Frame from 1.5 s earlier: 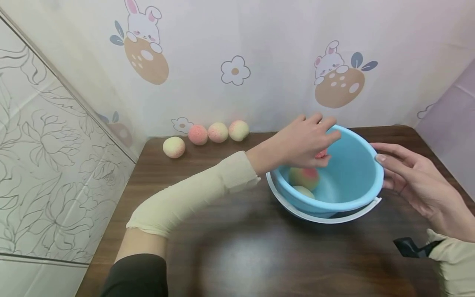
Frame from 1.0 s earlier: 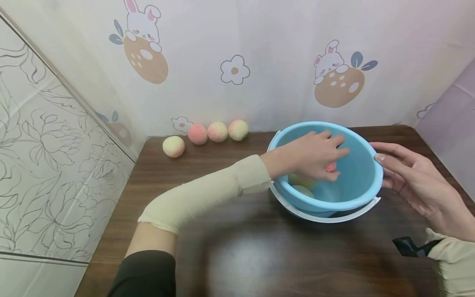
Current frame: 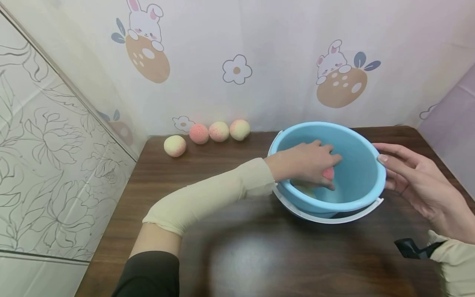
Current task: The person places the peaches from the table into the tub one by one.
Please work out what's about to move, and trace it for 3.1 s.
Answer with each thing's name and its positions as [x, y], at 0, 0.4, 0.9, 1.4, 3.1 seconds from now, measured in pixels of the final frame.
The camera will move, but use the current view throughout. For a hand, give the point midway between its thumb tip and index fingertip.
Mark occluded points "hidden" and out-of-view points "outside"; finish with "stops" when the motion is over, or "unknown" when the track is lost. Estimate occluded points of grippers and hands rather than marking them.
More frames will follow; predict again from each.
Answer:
pink speckled peach: [326, 173] [324, 174] [333, 182] [336, 190] [328, 192]
left hand: [346, 177] [341, 175] [353, 184] [353, 189] [338, 145]

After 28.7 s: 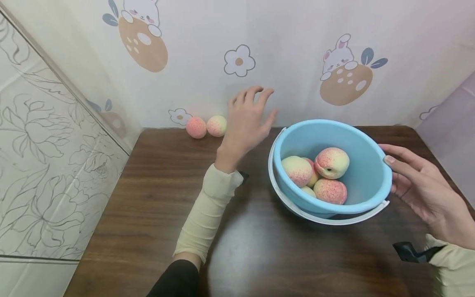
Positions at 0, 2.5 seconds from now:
yellow and pink peach: [217, 125] [226, 128]
left hand: [282, 100] [240, 126]

